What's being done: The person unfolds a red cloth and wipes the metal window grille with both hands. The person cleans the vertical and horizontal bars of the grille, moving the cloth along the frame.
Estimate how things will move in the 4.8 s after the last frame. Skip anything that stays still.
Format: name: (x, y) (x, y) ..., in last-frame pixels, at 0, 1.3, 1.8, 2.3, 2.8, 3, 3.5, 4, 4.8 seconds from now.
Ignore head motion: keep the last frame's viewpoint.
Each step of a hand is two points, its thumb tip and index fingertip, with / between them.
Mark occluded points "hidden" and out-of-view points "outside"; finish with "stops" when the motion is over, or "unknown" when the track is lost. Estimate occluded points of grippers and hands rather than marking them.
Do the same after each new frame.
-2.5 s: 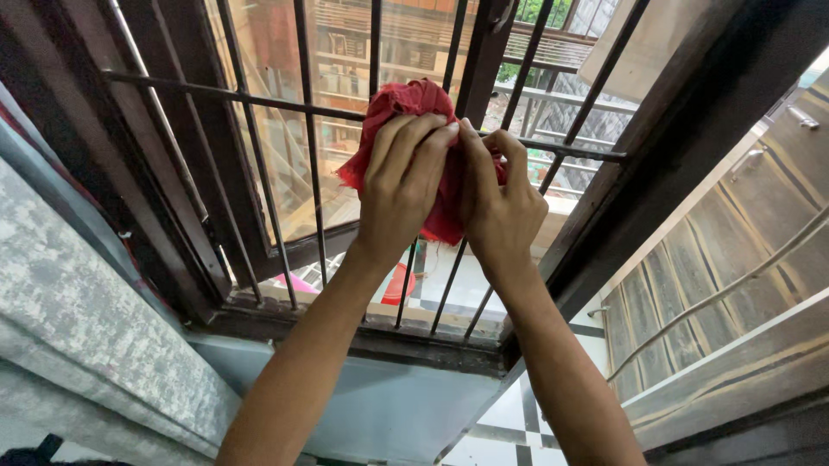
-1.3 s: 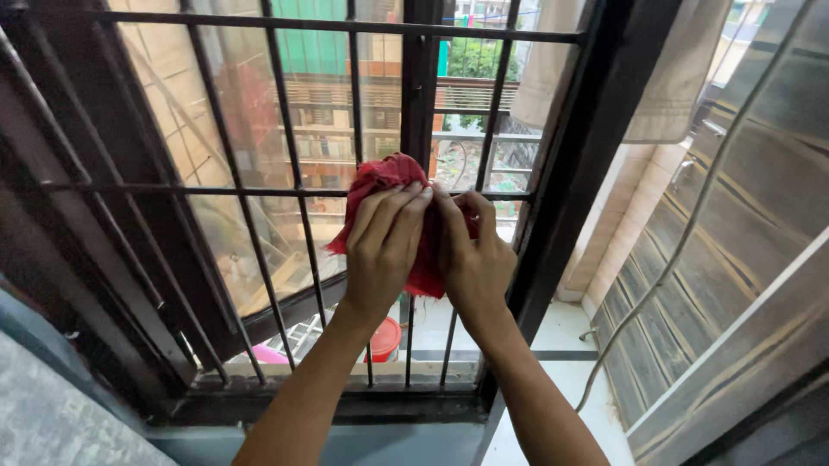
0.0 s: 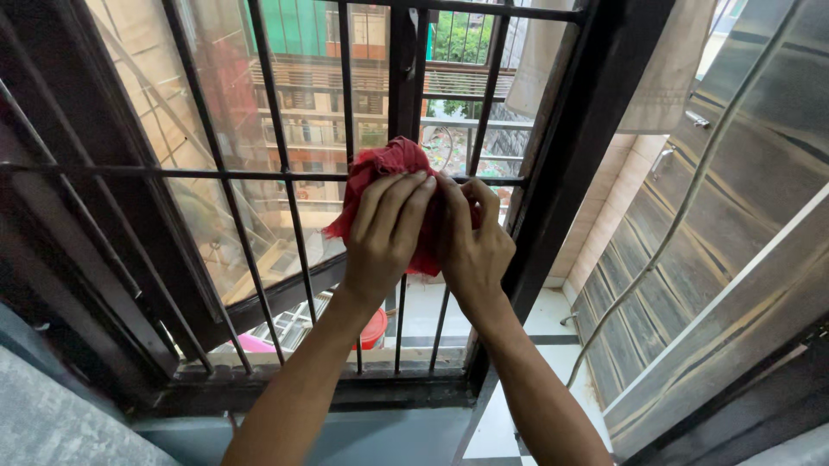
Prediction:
red cloth: (395, 201) (414, 208) (423, 206) (452, 190) (454, 195) (456, 195) (407, 193) (350, 186) (339, 230)
left hand: (418, 205)/(427, 179) (435, 205)/(444, 176) (450, 212)/(461, 184) (498, 214)/(504, 199) (491, 219)/(503, 199) (487, 222)/(499, 201) (441, 219)/(448, 195) (377, 212)/(382, 193) (362, 212)/(364, 181)
right hand: (448, 199)/(445, 175) (466, 247)/(482, 219) (471, 248)/(498, 214) (470, 237)/(522, 208) (500, 217)/(515, 187) (498, 220)/(513, 187) (454, 219)/(463, 186) (401, 223)/(400, 187) (385, 213)/(384, 185)

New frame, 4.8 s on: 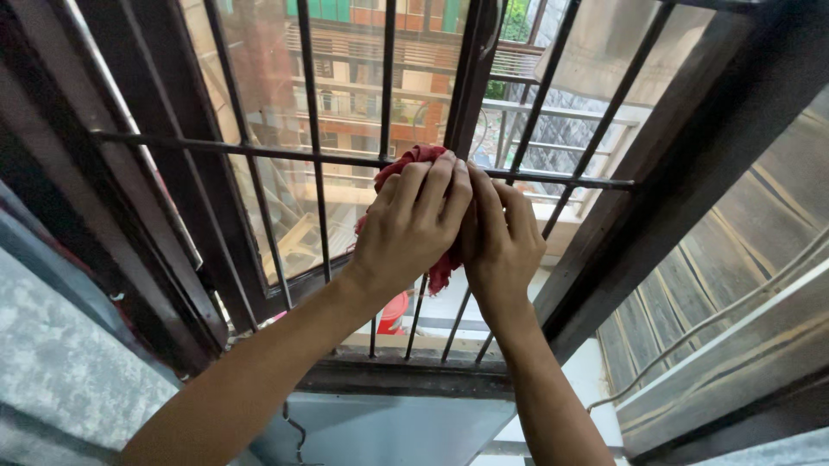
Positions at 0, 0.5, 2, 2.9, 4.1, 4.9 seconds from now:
red cloth: (421, 207) (368, 214) (163, 224) (104, 129) outside (192, 25)
left hand: (445, 191)/(455, 159) (371, 191)/(377, 148) (175, 172)/(165, 135) (102, 113)/(57, 51) outside outside
right hand: (468, 193)/(475, 164) (400, 184)/(401, 155) (181, 168)/(176, 144) (125, 105)/(116, 75) outside outside

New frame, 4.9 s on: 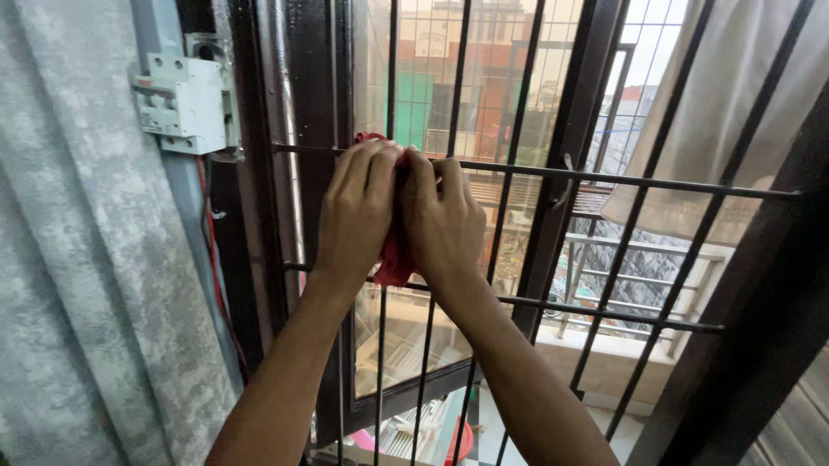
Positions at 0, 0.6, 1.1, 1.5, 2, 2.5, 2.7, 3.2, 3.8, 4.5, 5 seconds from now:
red cloth: (394, 217) (488, 235) (580, 254) (642, 270) (692, 273) (713, 288) (718, 286) (697, 271) (589, 254) (434, 238) (355, 231)
left hand: (393, 172)/(397, 144) (490, 189)/(498, 165) (588, 212)/(603, 187) (651, 218)/(669, 198) (717, 231)/(745, 207) (786, 238)/(806, 215) (786, 248)/(802, 229) (768, 242)/(784, 223) (637, 217)/(647, 190) (476, 185)/(471, 152) (390, 170)/(382, 144)
right hand: (411, 180)/(414, 149) (505, 199)/(512, 166) (599, 216)/(611, 184) (668, 226)/(682, 197) (750, 242)/(775, 213) (802, 266)/(827, 240) (800, 266)/(824, 252) (775, 254)/(810, 236) (645, 232)/(665, 206) (480, 198)/(490, 175) (402, 181)/(403, 158)

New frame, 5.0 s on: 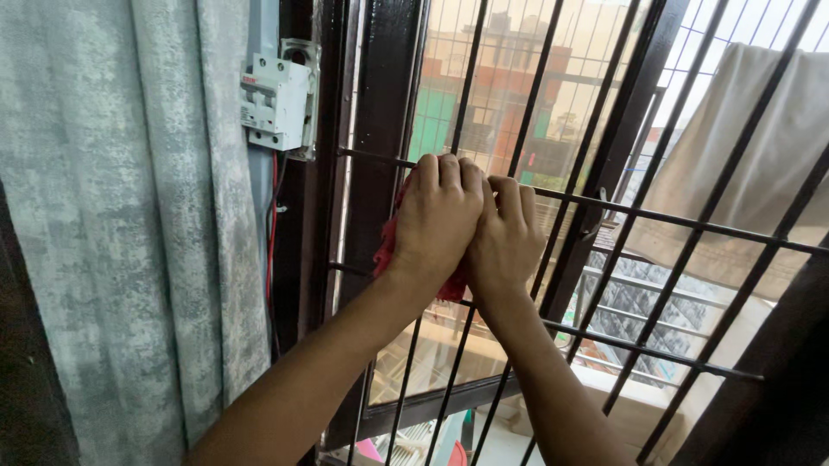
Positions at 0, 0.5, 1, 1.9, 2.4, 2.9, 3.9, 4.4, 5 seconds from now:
red cloth: (421, 239) (383, 227) (372, 222) (391, 211) (385, 206) (379, 216) (387, 261) (386, 210) (383, 219)
left hand: (460, 187)/(456, 163) (408, 165)/(406, 150) (375, 161)/(374, 139) (392, 175)/(374, 171) (392, 176)/(383, 167) (384, 188)/(378, 173) (390, 241)/(385, 234) (390, 177)/(385, 171) (387, 191)/(381, 184)
right hand: (472, 198)/(477, 177) (423, 182)/(425, 158) (393, 175)/(394, 146) (414, 188)/(420, 171) (401, 181)/(417, 163) (395, 209)/(408, 180) (397, 259)/(408, 238) (403, 196)/(414, 173) (395, 211)/(405, 191)

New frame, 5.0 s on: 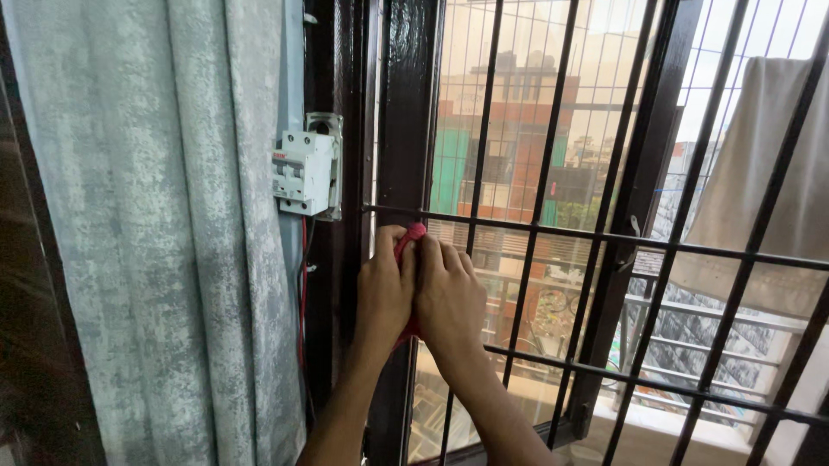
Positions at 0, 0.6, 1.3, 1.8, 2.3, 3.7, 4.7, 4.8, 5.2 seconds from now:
red cloth: (408, 265) (412, 312) (464, 273) (460, 275) (456, 305) (469, 281) (468, 348) (474, 350) (526, 311)
left hand: (411, 239)/(405, 232) (413, 294)/(404, 295) (467, 245)/(462, 237) (469, 239)/(461, 233) (464, 285)/(454, 279) (472, 241)/(466, 231) (469, 326)/(463, 312) (472, 324)/(462, 318) (532, 286)/(523, 281)
right hand: (419, 258)/(428, 237) (420, 318)/(423, 303) (475, 261)/(488, 238) (476, 247)/(482, 237) (465, 295)/(473, 286) (478, 245)/(487, 241) (477, 336)/(477, 316) (477, 339)/(480, 319) (530, 298)/(550, 278)

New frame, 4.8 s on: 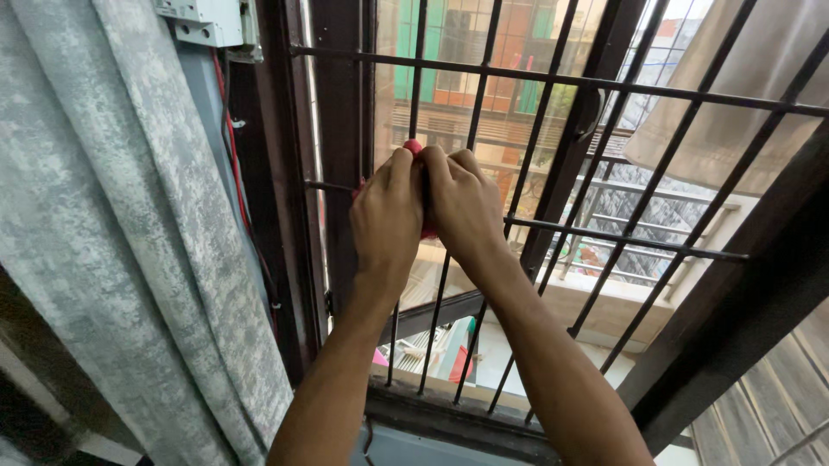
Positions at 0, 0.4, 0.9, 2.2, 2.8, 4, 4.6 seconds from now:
red cloth: (417, 188) (471, 138) (471, 128) (469, 200) (482, 143) (538, 136) (538, 150)
left hand: (415, 159)/(405, 153) (478, 105)/(469, 102) (479, 84)/(470, 81) (463, 193)/(461, 178) (483, 96)/(476, 101) (549, 109)/(535, 99) (549, 125)/(539, 113)
right hand: (421, 178)/(424, 155) (476, 123)/(499, 97) (491, 98)/(495, 80) (471, 192)/(475, 179) (497, 103)/(499, 100) (555, 115)/(562, 98) (560, 132)/(561, 109)

